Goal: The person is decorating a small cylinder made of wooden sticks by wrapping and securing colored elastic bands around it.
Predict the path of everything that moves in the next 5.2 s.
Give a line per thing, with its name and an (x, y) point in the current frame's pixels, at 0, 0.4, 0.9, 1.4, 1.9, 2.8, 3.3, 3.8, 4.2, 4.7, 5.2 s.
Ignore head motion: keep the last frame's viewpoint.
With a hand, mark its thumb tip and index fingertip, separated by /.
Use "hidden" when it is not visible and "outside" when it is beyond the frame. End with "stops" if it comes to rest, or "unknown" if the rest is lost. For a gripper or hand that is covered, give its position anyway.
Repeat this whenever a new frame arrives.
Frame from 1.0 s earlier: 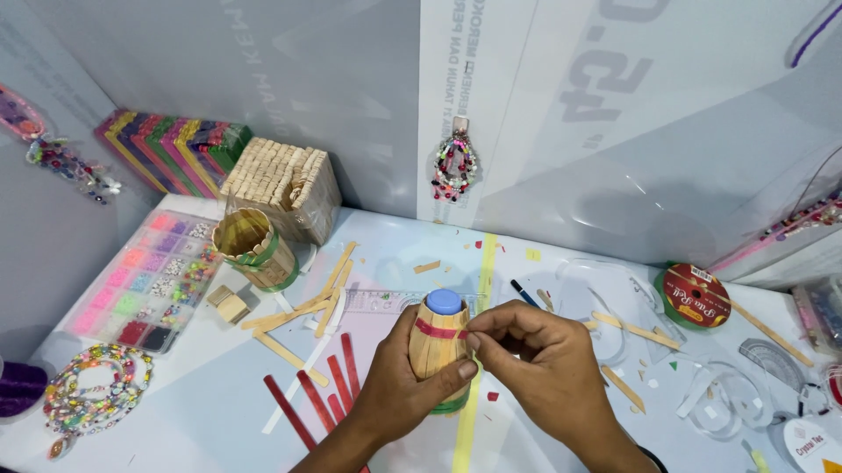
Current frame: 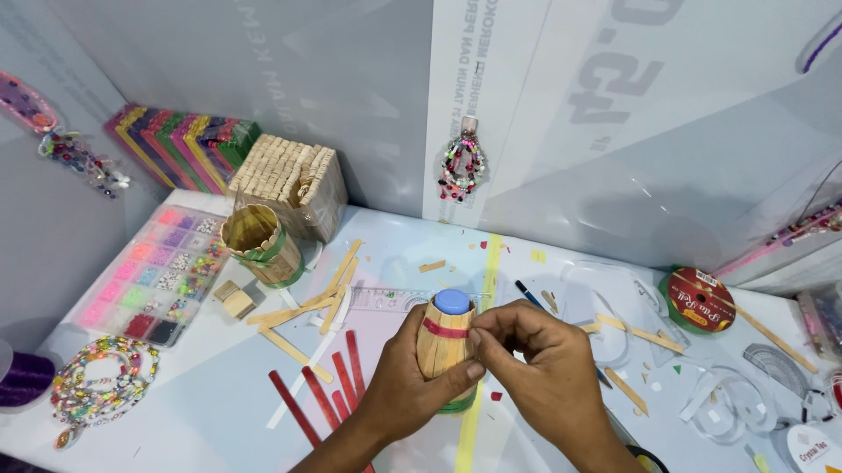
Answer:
right hand: (475, 336)/(471, 330) (480, 331)/(477, 323) (470, 339)/(470, 323) (472, 336)/(473, 327) (476, 341)/(481, 338) (479, 345)/(483, 344) (483, 338)/(486, 339) (477, 340)/(476, 329) (478, 334)/(479, 328) stops

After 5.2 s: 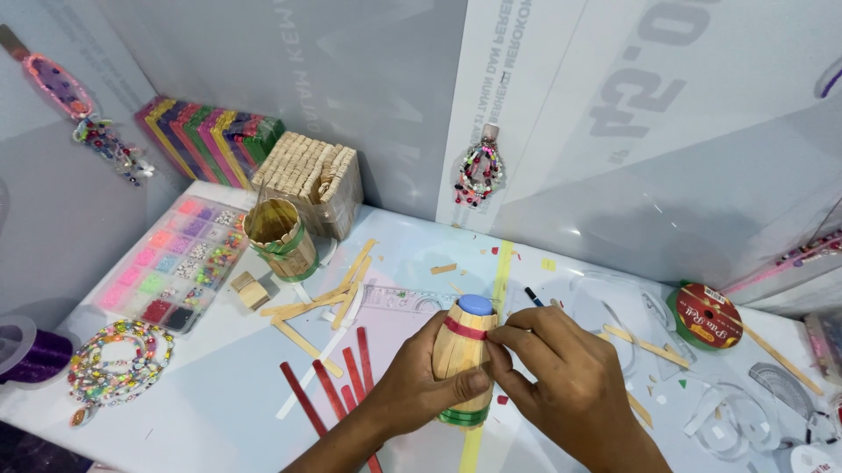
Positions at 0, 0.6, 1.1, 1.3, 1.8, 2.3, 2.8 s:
wooden stick cylinder with blue cap and red and green bands: (464, 359) (467, 361) (466, 373) (466, 379) (466, 384) (465, 390) (465, 390)
left hand: (490, 376)/(487, 332) (491, 381)/(488, 336) (486, 388)/(496, 335) (485, 389)/(499, 339) (491, 387)/(501, 347) (491, 394)/(503, 363) (490, 399)/(501, 366)
right hand: (491, 337)/(498, 335) (498, 342)/(501, 334) (501, 342)/(486, 314) (501, 355)/(493, 328) (503, 365)/(501, 355) stops

